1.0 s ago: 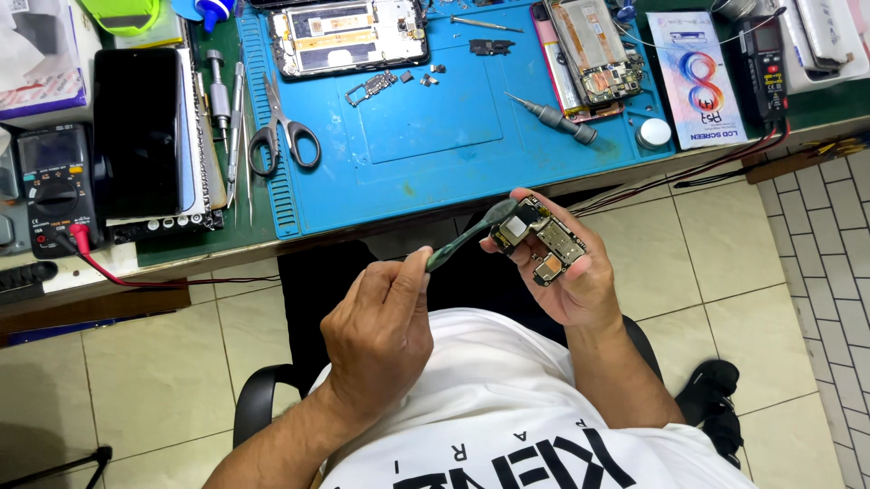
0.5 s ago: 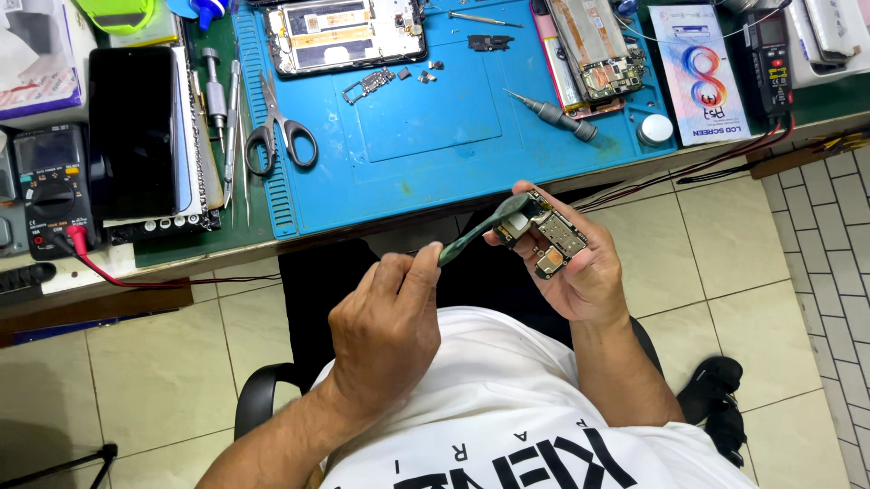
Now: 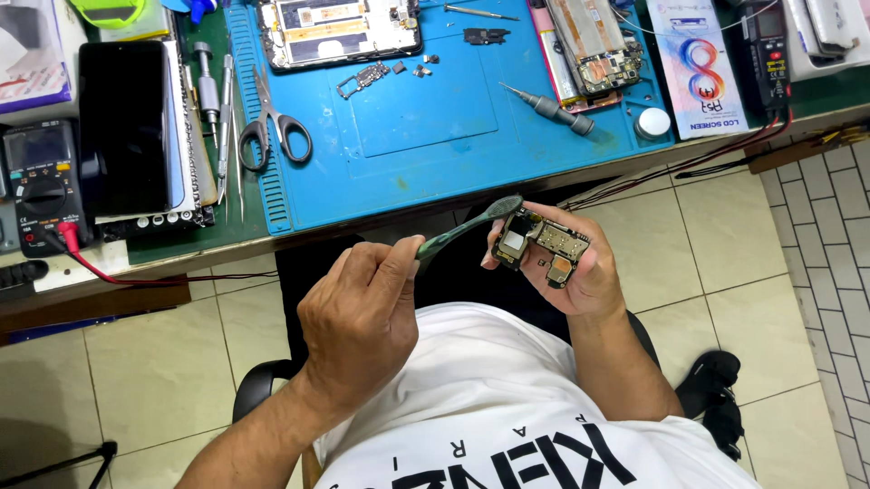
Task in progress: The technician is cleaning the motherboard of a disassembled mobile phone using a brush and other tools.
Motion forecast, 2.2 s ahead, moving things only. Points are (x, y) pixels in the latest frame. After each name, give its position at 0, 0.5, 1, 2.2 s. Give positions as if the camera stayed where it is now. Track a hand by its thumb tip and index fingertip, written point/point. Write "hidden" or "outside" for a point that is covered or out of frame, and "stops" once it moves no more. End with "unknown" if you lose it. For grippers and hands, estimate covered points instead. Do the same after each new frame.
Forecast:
green toothbrush: (465, 227) (361, 160) hidden hidden
phone motherboard: (545, 242) (555, 202) (524, 92) (490, 26)
left hand: (393, 255)/(416, 240) (317, 193)/(319, 183) (195, 182)/(181, 122) (195, 169)/(187, 182)
right hand: (591, 262)/(524, 206) (614, 209)/(513, 172) (579, 79)/(484, 81) outside/(442, 28)

